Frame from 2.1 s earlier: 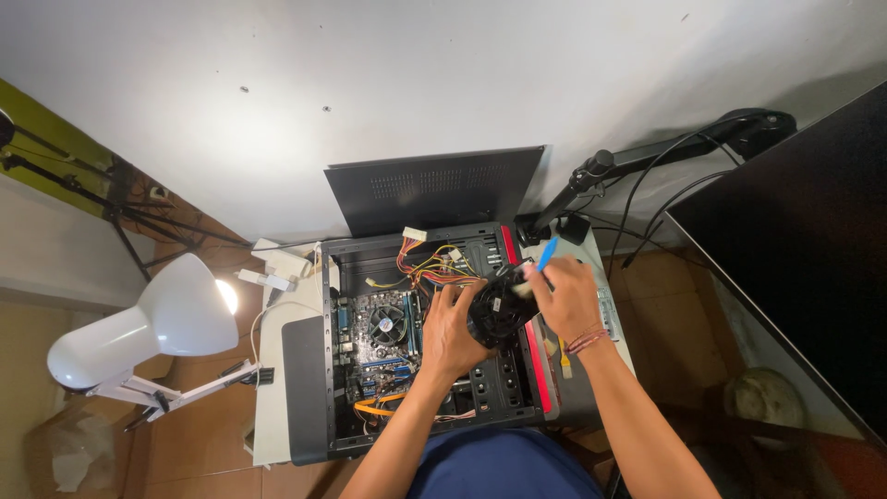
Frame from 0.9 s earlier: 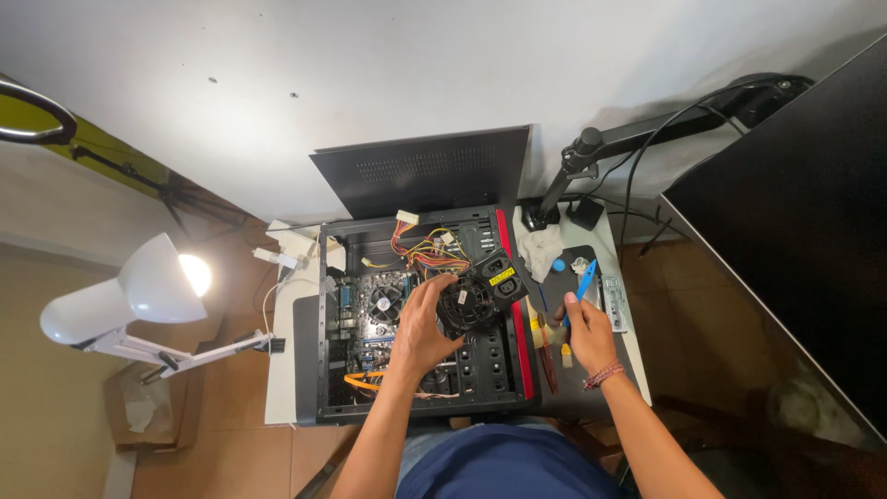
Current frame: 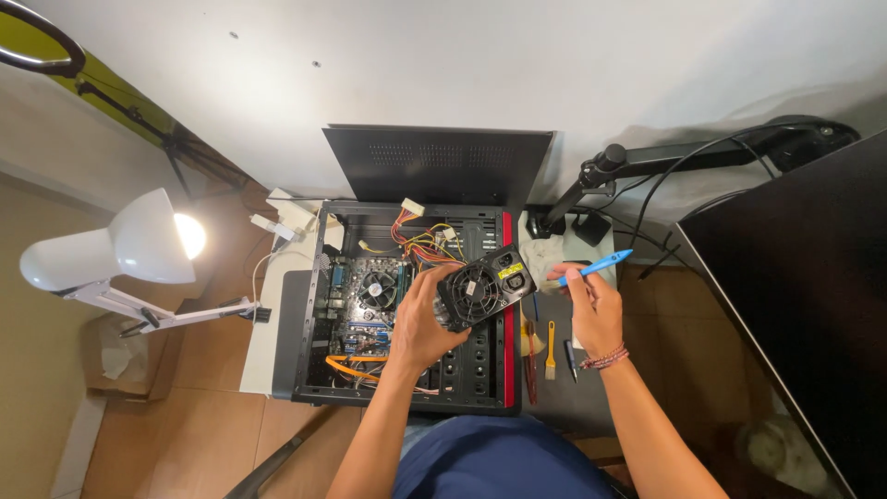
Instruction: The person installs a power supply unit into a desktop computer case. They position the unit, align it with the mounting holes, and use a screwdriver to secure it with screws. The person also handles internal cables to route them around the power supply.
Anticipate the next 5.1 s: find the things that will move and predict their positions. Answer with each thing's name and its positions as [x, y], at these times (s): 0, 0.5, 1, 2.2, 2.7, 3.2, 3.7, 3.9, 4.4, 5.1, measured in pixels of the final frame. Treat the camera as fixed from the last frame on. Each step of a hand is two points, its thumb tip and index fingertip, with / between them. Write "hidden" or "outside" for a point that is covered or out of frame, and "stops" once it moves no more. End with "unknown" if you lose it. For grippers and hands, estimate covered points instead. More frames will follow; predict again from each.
black power supply unit: [484, 288] [483, 284] [478, 285] [478, 285] [481, 286] [485, 278] [482, 274] [483, 272] [477, 247] [468, 236]
blue-handled brush: [590, 269] [585, 269] [531, 273] [597, 244] [573, 329] [568, 365] stops
left hand: [468, 327]/[454, 265] [469, 320]/[444, 269] [469, 320]/[443, 271] [459, 323]/[438, 268] [460, 323]/[440, 268] [468, 316]/[445, 261] [466, 311]/[441, 255] [465, 309]/[440, 252] [460, 285]/[432, 226] [456, 275]/[422, 220]
right hand: [570, 271]/[557, 268] [567, 270]/[554, 273] [515, 272]/[509, 263] [579, 251]/[570, 267] [562, 344]/[577, 351] [558, 377]/[574, 378] [518, 306]/[533, 244] [500, 303]/[511, 231] [498, 277]/[506, 208] [495, 260]/[488, 193]

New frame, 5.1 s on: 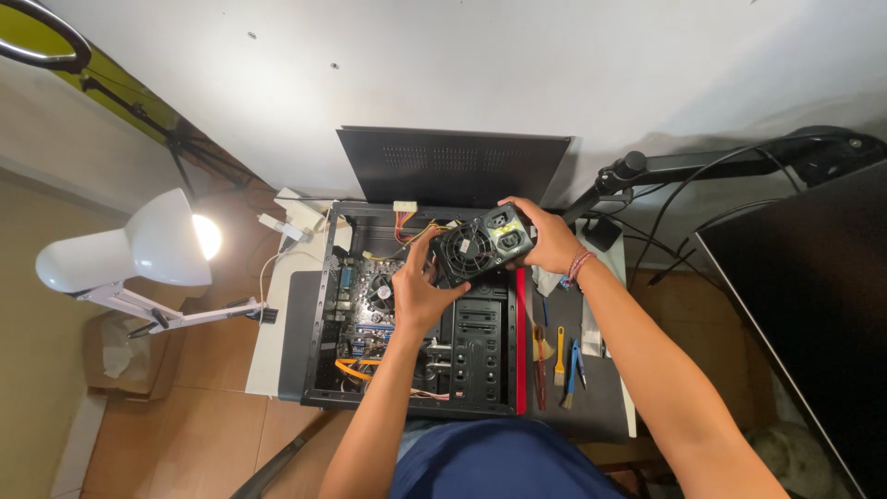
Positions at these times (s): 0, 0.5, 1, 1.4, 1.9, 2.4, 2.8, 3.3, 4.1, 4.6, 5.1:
black power supply unit: [481, 245] [496, 268] [492, 276] [493, 275] [492, 273] [494, 272] [482, 278] [480, 277] [477, 317] [475, 356] [475, 354]
dark blue screwdriver: [581, 367] [581, 367] [581, 367] [581, 367] [587, 364] [568, 245] [481, 238] [473, 239] [467, 272] [462, 322] [463, 322]
left hand: [468, 284]/[436, 228] [472, 302]/[451, 238] [475, 310]/[457, 253] [478, 310]/[462, 254] [475, 308]/[458, 252] [479, 312]/[458, 258] [476, 315]/[457, 257] [475, 314]/[457, 255] [469, 355]/[450, 295] [473, 389]/[448, 334] [476, 388]/[450, 333]
right hand: [507, 270]/[502, 203] [520, 289]/[524, 233] [551, 297]/[551, 257] [589, 354]/[594, 352] [587, 377]/[597, 369] [568, 263]/[582, 247] [498, 248]/[509, 231] [492, 247]/[502, 230] [483, 288]/[486, 275] [481, 329]/[481, 316] [479, 324]/[481, 313]

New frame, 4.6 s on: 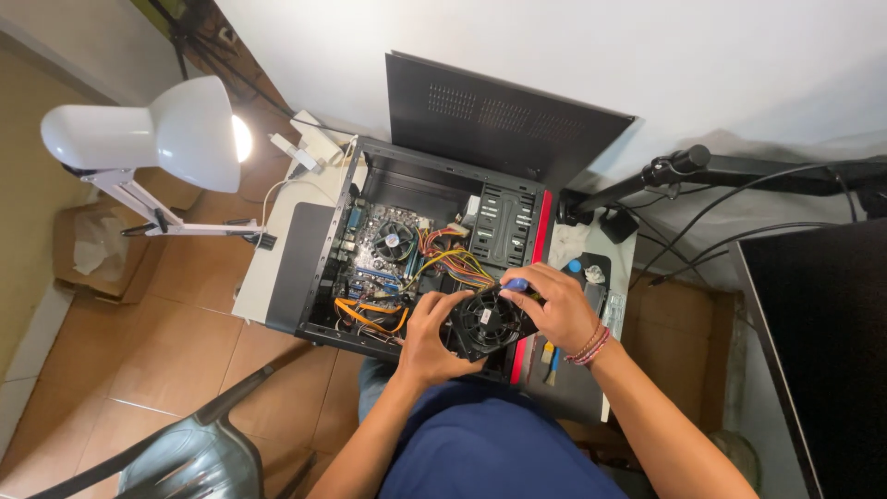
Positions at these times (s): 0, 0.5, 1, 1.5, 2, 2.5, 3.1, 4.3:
black power supply unit: [492, 319] [492, 317] [491, 320] [495, 317] [500, 298] [511, 246] [480, 213] [466, 167]
dark blue screwdriver: [514, 286] [515, 283] [513, 293] [513, 288] [567, 264] [573, 225] [536, 196] [500, 143]
left hand: [483, 352]/[468, 292] [486, 351]/[471, 291] [487, 352]/[468, 294] [481, 354]/[468, 292] [478, 340]/[469, 274] [481, 287]/[485, 217] [445, 240]/[460, 177] [438, 201]/[438, 114]
right hand: [507, 293]/[509, 280] [505, 287]/[509, 277] [507, 290]/[508, 282] [543, 295]/[530, 301] [548, 265]/[546, 251] [543, 242]/[550, 226] [502, 218]/[520, 207] [503, 173]/[499, 170]

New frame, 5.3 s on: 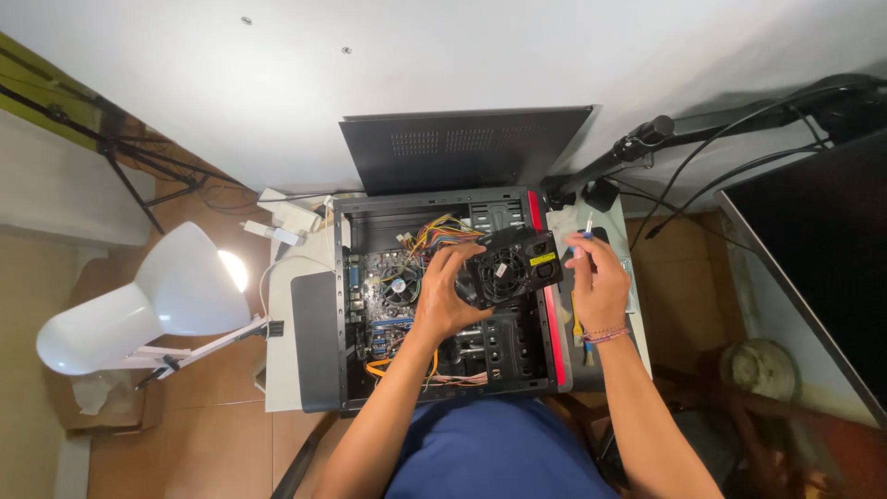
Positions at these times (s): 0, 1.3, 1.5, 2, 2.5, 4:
black power supply unit: [513, 270] [501, 278] [496, 276] [488, 277] stops
dark blue screwdriver: [583, 241] [517, 260] [515, 256] [515, 257] [507, 258] [504, 250]
right hand: [574, 250]/[570, 240] [512, 263]/[531, 267] [512, 261]/[536, 271] [512, 263]/[534, 263] [527, 263]/[529, 263] [522, 259]/[524, 258]

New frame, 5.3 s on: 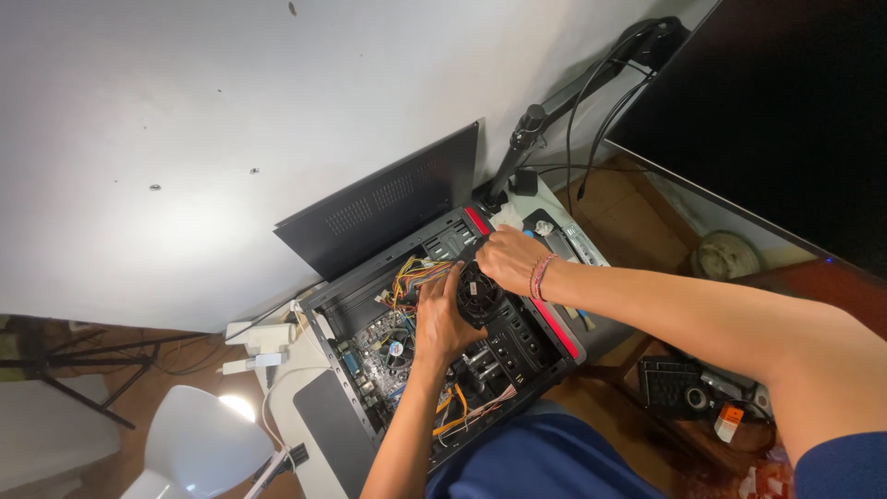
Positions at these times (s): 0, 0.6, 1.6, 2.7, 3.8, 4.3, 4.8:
left hand: [482, 333]/[458, 262] [483, 335]/[458, 264] [482, 335]/[459, 265] [499, 318]/[463, 260] [480, 265]/[485, 250] [491, 285]/[463, 260] [491, 284]/[464, 257]
right hand: [494, 266]/[496, 264] [478, 264]/[497, 259] [495, 265]/[496, 261] [485, 269]/[492, 257] [497, 255]/[517, 266] [490, 264]/[506, 267] [490, 273]/[499, 265]

